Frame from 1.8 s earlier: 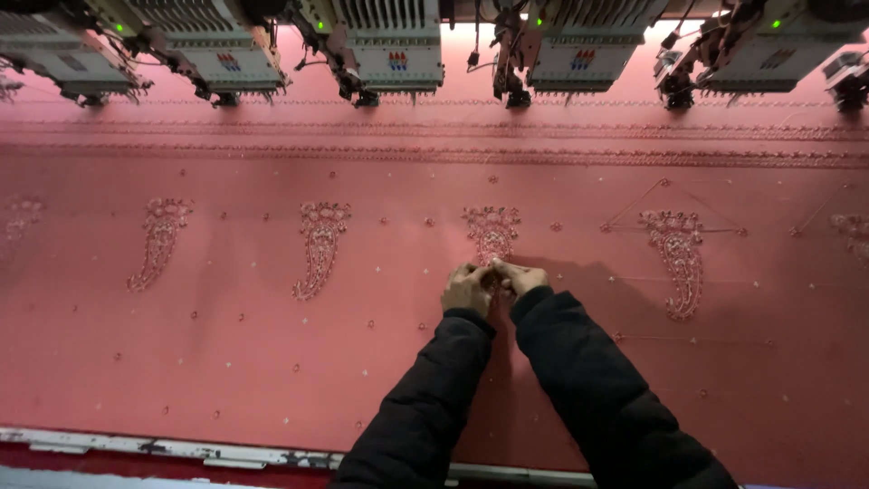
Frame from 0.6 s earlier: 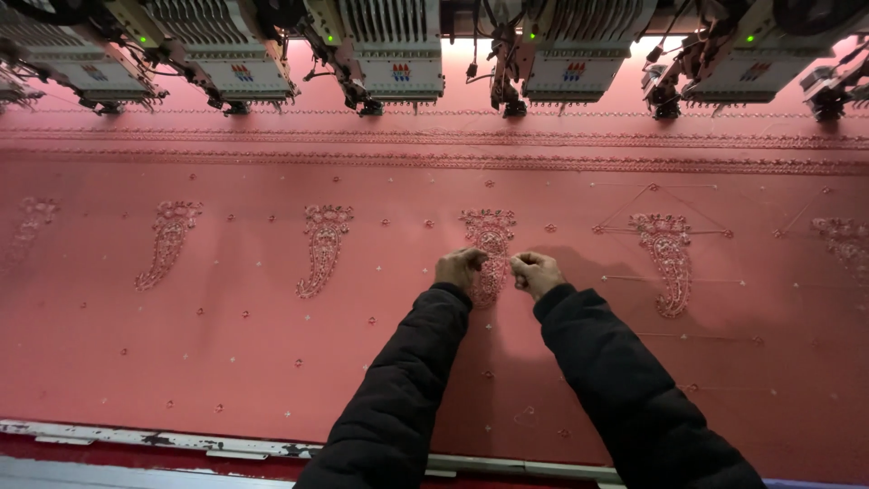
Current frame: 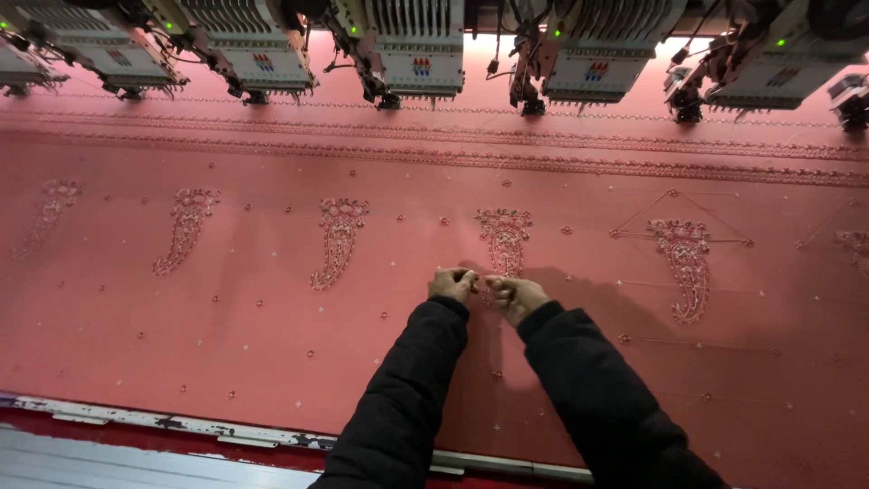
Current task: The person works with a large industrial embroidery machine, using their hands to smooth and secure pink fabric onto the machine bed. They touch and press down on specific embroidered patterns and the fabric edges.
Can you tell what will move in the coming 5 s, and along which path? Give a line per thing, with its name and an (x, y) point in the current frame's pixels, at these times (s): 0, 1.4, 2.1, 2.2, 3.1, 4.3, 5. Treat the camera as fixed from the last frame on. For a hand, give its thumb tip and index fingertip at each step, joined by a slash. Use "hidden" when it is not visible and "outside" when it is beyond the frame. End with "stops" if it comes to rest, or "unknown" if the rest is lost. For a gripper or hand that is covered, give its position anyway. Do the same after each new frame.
small thread snips: (492, 280) (510, 274) (497, 270) (500, 272) (501, 272) (493, 231) hidden
left hand: (473, 271)/(475, 272) (487, 281)/(480, 280) (486, 280)/(490, 271) (485, 278)/(491, 274) (476, 262)/(474, 265) (484, 243)/(480, 236) (492, 238)/(482, 231)
right hand: (501, 276)/(489, 276) (499, 285)/(503, 269) (497, 275)/(500, 276) (498, 274)/(501, 276) (499, 275)/(496, 268) (496, 231)/(487, 229) (489, 240)/(492, 232)

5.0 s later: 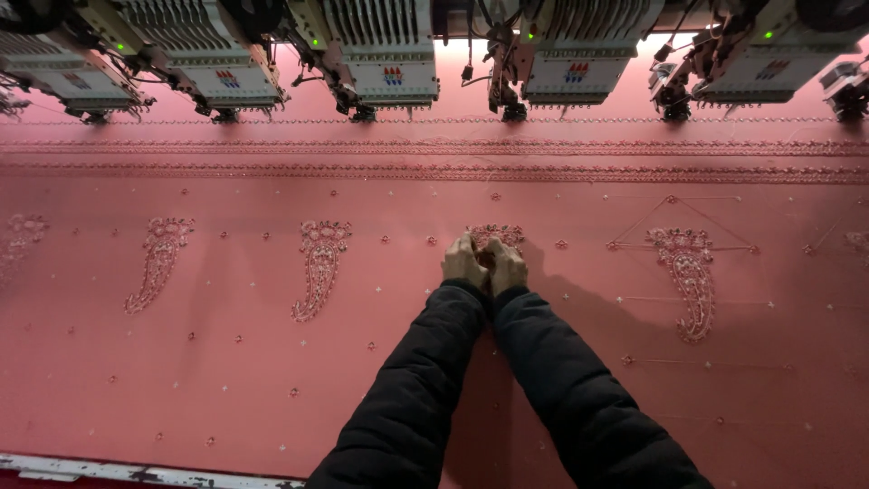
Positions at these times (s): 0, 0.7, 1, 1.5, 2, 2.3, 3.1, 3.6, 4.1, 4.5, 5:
small thread snips: hidden hidden hidden (535, 278) (517, 280) (503, 282) (507, 273) (519, 270) (506, 278) (506, 300) (520, 290)
left hand: (485, 258)/(475, 251) (479, 255)/(473, 247) (478, 257)/(472, 251) (479, 270)/(478, 268) (495, 282)/(494, 280) (485, 290)/(484, 277) (493, 284)/(497, 275) (495, 288)/(496, 274) (497, 286)/(493, 278) (481, 287)/(483, 283) (493, 291)/(492, 288)
right hand: (483, 260)/(486, 251) (479, 254)/(486, 250) (472, 258)/(484, 252) (528, 281)/(532, 283) (509, 282)/(511, 277) (499, 288)/(498, 282) (508, 271)/(507, 269) (512, 273)/(512, 270) (505, 283)/(503, 278) (503, 299)/(505, 298) (517, 292)/(520, 287)

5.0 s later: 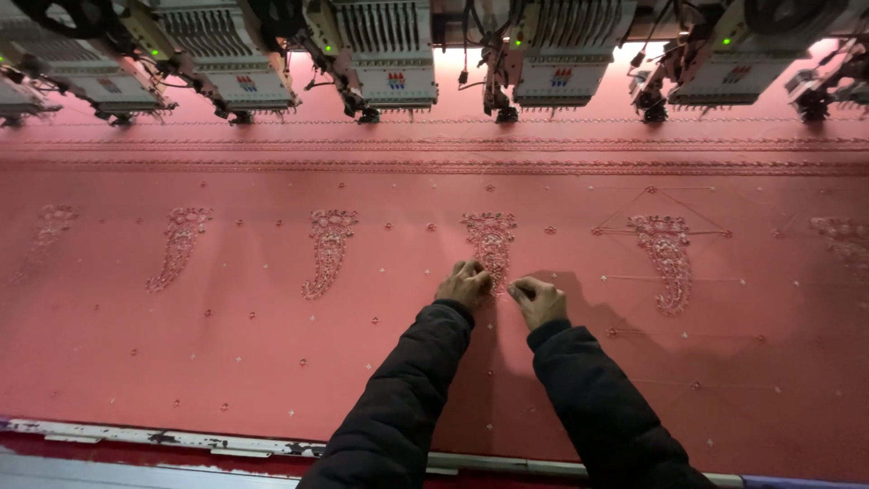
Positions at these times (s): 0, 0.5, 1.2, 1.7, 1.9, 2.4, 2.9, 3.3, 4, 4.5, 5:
small thread snips: (513, 285) (492, 281) (490, 276) (487, 300) (488, 300) (481, 270) (476, 264) (487, 296) (517, 277) (493, 276) (495, 268)
left hand: (488, 289)/(487, 286) (481, 292)/(478, 282) (486, 288)/(480, 278) (481, 301)/(479, 297) (477, 300)/(477, 297) (473, 272)/(468, 274) (470, 269)/(465, 270) (474, 290)/(475, 289) (483, 266)/(486, 268) (479, 267)/(479, 261) (483, 264)/(483, 254)
right hand: (510, 287)/(513, 283) (490, 292)/(489, 285) (493, 279)/(488, 277) (488, 304)/(484, 302) (488, 302)/(487, 303) (481, 272)/(477, 272) (477, 268)/(474, 271) (490, 299)/(487, 297) (512, 278)/(515, 272) (491, 277)/(494, 272) (494, 267)/(495, 270)

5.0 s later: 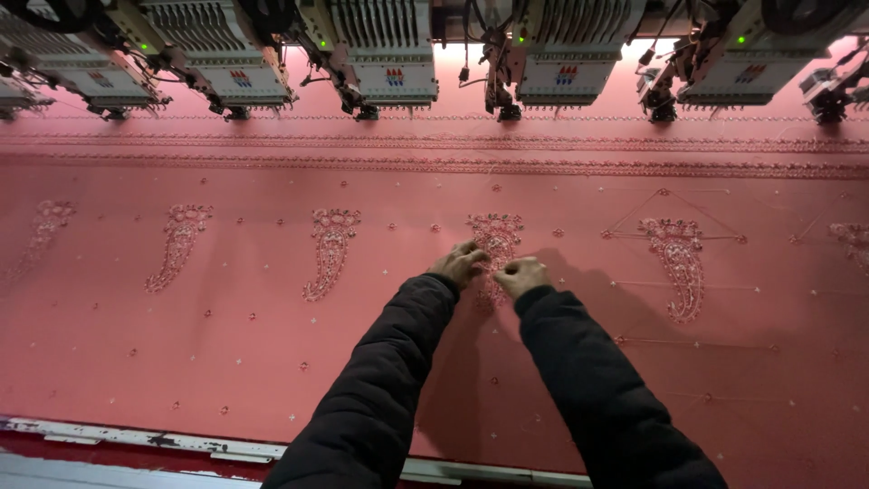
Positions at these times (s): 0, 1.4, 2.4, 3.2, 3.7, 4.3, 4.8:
small thread snips: (498, 273) (498, 265) (491, 328) (446, 466) outside outside outside
left hand: (485, 268)/(485, 258) (492, 276)/(485, 265) (487, 320)/(487, 328) (437, 443)/(435, 456) outside outside outside
right hand: (497, 273)/(499, 275) (498, 273)/(495, 259) (489, 329)/(490, 324) (443, 473)/(441, 459) outside outside outside

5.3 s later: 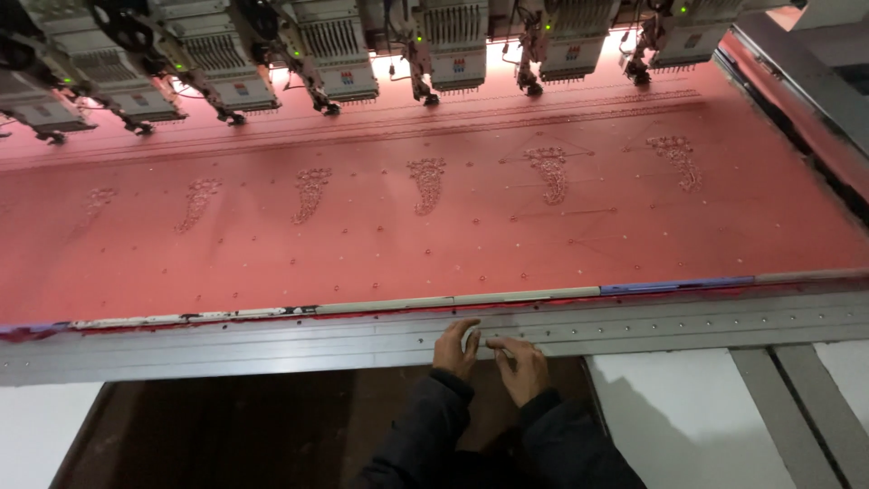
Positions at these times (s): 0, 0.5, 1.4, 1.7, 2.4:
small thread snips: (493, 345) (511, 306) (484, 278) (488, 277) hidden
left hand: (476, 331)/(480, 320) (493, 304)/(467, 282) (473, 278)/(476, 275) (459, 276)/(460, 274) (447, 286)/(447, 283)
right hand: (497, 350)/(486, 343) (516, 315)/(503, 304) (484, 285)/(483, 271) (486, 278)/(485, 272) (473, 278)/(472, 279)

